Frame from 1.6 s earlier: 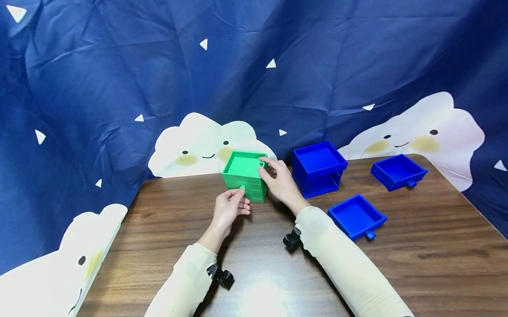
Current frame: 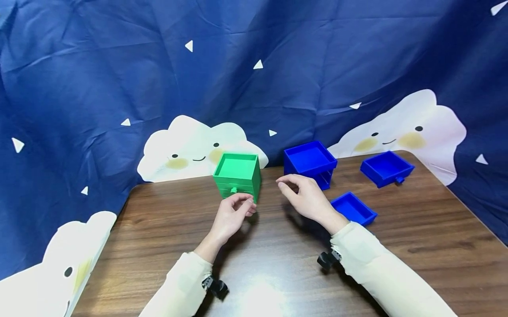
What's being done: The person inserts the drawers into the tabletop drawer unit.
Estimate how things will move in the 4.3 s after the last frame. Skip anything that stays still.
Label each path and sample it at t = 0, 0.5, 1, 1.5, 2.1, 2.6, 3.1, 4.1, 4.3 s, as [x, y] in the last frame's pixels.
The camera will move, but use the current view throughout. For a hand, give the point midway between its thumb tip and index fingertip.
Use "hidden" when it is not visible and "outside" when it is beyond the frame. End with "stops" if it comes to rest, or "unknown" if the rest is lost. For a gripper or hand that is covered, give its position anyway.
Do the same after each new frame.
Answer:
left hand: [259, 199] [267, 197] [278, 194] [285, 188] [291, 181] [290, 172] [291, 165] [297, 157] [298, 157]
right hand: [284, 182] [291, 184] [301, 183] [310, 188] [323, 191] [336, 196] [349, 201] [368, 216] [372, 218]

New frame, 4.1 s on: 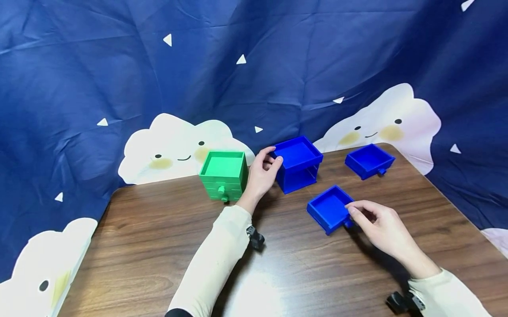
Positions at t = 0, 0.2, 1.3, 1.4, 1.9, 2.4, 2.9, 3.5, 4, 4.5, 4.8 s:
blue drawer with knob: [333, 209] [333, 209] [333, 209] [333, 209] [335, 208] [333, 209] [334, 209] [332, 206] [330, 204] [324, 200] [322, 198]
right hand: [354, 208] [357, 210] [355, 227] [354, 227] [349, 226] [347, 226] [346, 225] [345, 222] [342, 220] [337, 215] [334, 213]

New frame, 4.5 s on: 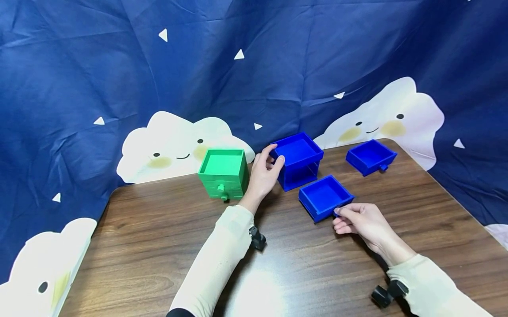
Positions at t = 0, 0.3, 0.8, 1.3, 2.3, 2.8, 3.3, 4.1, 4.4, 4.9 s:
blue drawer with knob: [325, 198] [323, 196] [318, 193] [314, 190] [311, 188] [310, 188] [307, 185] [304, 182] [303, 180] [301, 177]
right hand: [338, 213] [335, 211] [330, 208] [325, 204] [321, 202] [319, 201] [317, 199] [312, 193] [310, 190] [308, 187]

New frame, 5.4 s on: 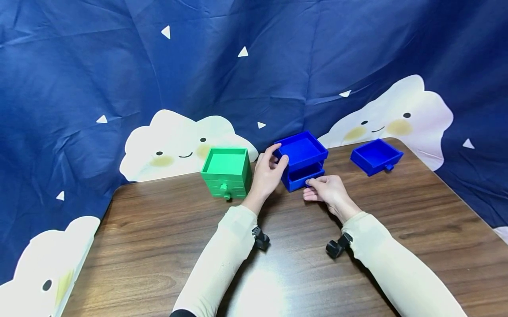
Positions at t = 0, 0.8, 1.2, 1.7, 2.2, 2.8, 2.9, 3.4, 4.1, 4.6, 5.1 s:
right hand: [311, 184] [311, 183] [322, 186] [333, 187] [348, 185] [362, 183] [364, 183] [373, 182] [388, 174] [393, 170] [396, 166]

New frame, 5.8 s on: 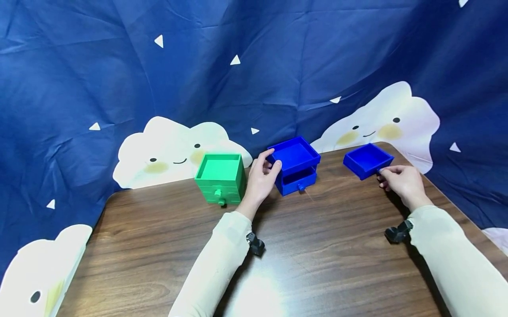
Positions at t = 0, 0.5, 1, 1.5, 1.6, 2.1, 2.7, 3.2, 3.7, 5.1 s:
blue drawer with knob: [367, 161] [368, 161] [368, 161] [370, 162] [370, 162] [370, 163] [371, 167] [370, 169] [365, 171] [354, 177]
right hand: [386, 170] [385, 172] [383, 173] [382, 169] [383, 170] [382, 170] [382, 175] [381, 179] [377, 181] [367, 188]

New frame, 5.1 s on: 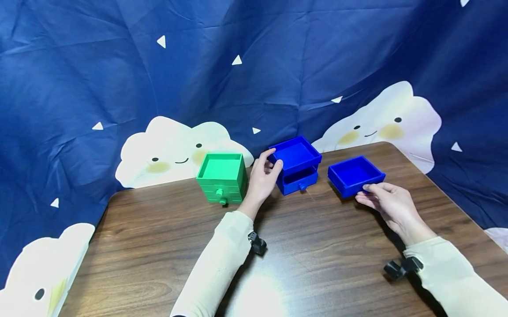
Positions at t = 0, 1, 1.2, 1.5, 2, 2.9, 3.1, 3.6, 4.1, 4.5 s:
blue drawer with knob: [356, 176] [345, 179] [344, 180] [340, 181] [334, 183] [323, 187] [321, 187] [314, 187] [311, 186] [310, 186]
right hand: [368, 187] [360, 190] [358, 192] [355, 194] [349, 196] [338, 200] [335, 200] [329, 200] [326, 200] [324, 198]

